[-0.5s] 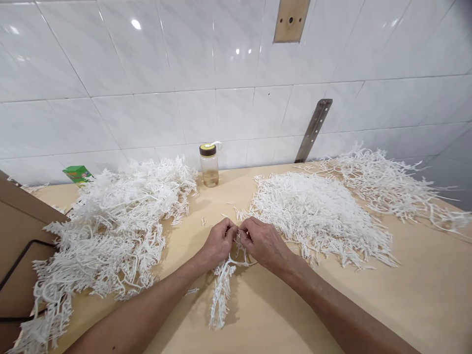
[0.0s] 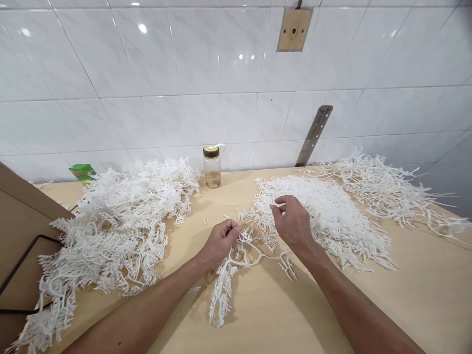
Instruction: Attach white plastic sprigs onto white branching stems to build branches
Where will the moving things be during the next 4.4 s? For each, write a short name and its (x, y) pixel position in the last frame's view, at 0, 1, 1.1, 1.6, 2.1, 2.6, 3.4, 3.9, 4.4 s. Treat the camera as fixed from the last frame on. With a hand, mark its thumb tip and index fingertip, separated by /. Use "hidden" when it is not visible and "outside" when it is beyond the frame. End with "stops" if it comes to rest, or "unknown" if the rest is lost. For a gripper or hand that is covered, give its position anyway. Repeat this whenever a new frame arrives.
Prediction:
right hand: (275, 205)/(275, 204) (245, 227)/(250, 236) (250, 223)/(255, 232) (270, 208)/(272, 199) (244, 233)/(243, 234) (248, 232)/(243, 233) (247, 230)/(241, 231) (248, 234)/(247, 235) (246, 233)/(245, 236)

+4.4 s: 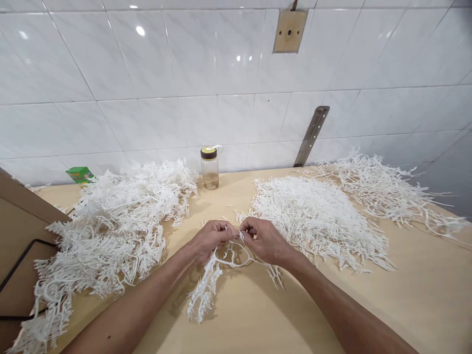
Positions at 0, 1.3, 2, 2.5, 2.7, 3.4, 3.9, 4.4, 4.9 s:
white branching stem with sprigs: (227, 263) (235, 268) (236, 271) (233, 269) (229, 267) (233, 264) (232, 266) (232, 258) (225, 271)
left hand: (241, 232)/(235, 238) (242, 236)/(243, 240) (238, 239)/(242, 244) (234, 240)/(240, 244) (231, 240)/(238, 243) (243, 234)/(242, 237) (243, 235)/(240, 241) (240, 228)/(235, 235) (232, 226)/(220, 246)
right hand: (242, 234)/(242, 238) (245, 235)/(242, 239) (249, 239)/(248, 244) (248, 240)/(247, 244) (245, 241)/(244, 245) (249, 226)/(245, 227) (246, 238)/(249, 244) (248, 225)/(251, 232) (256, 213)/(253, 208)

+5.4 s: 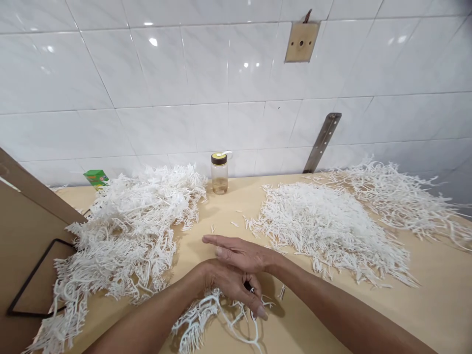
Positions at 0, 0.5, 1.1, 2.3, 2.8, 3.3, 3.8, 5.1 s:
white branching stem with sprigs: (221, 313) (218, 314) (229, 300) (230, 270) (230, 259) (251, 247) (253, 255) (252, 243)
left hand: (268, 328)/(258, 321) (258, 319)/(247, 318) (251, 270)/(241, 281) (233, 211)/(233, 224) (241, 218)/(239, 229) (256, 239)/(249, 241) (259, 258)/(255, 257) (250, 254)/(254, 245)
right hand: (215, 252)/(202, 238) (249, 210)/(252, 199) (275, 224)/(260, 215) (245, 251)/(242, 260) (238, 258)/(247, 275) (260, 234)/(263, 251) (263, 235)/(259, 238) (260, 235)/(256, 240)

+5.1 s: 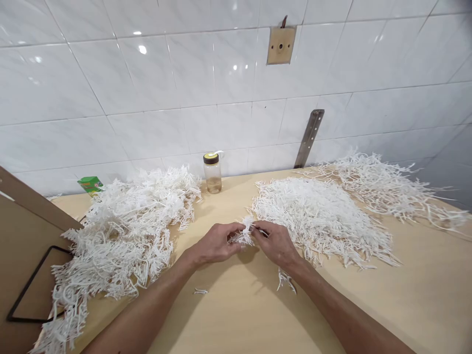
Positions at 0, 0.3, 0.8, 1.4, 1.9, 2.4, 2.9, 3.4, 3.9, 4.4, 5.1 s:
white branching stem with sprigs: (246, 237) (244, 239) (236, 224) (239, 236) (247, 233) (256, 246) (254, 246) stops
small white plastic sprig: (201, 291) (201, 291) (201, 291) (201, 292) (207, 276) hidden hidden hidden hidden hidden hidden
left hand: (244, 247)/(247, 238) (239, 239)/(239, 245) (237, 220)/(240, 227) (233, 223)/(234, 227) (238, 225)/(235, 232) (240, 233)/(236, 235) (241, 222)/(234, 235) (245, 227)/(239, 237) (246, 231)/(241, 241) (241, 221)/(240, 237) (245, 232)/(245, 233)
right hand: (253, 229)/(249, 234) (253, 228)/(247, 228) (244, 241)/(238, 242) (209, 286)/(211, 285) (217, 274)/(214, 281) (287, 206)/(286, 204) (276, 211)/(272, 210) (269, 217)/(266, 217) (254, 229)/(253, 235) stops

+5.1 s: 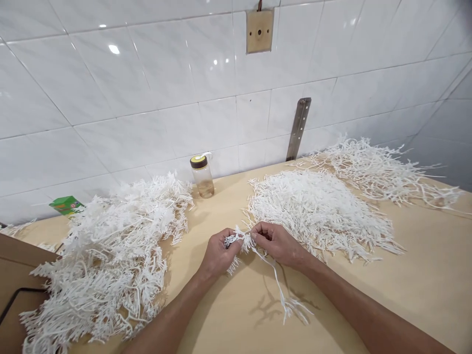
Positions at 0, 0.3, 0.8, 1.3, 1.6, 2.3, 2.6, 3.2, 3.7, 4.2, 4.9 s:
right hand: (252, 235)/(253, 241) (252, 237)/(251, 242) (253, 237)/(250, 244) (253, 237)/(252, 242) (252, 240)/(247, 242) (256, 237)/(250, 237) (253, 235)/(247, 236) (248, 241)/(248, 243) (247, 242)/(254, 246) (257, 226)/(260, 228) (248, 238)/(246, 243)

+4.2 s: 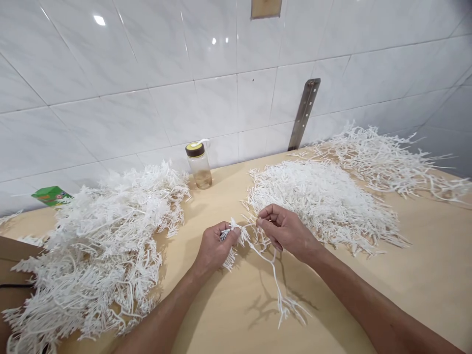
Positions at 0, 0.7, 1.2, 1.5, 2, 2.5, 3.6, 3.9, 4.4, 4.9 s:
left hand: (240, 230)/(236, 242) (241, 231)/(237, 243) (242, 233)/(237, 243) (240, 233)/(236, 243) (240, 233)/(236, 244) (239, 230)/(236, 239) (242, 235)/(239, 244) stops
right hand: (258, 219)/(261, 221) (247, 232)/(245, 236) (252, 229)/(250, 233) (250, 227)/(250, 233) (257, 218)/(258, 223) (253, 222)/(254, 225) (250, 234)/(248, 236) (253, 232)/(251, 235) (273, 203)/(272, 197) (250, 234)/(249, 241)

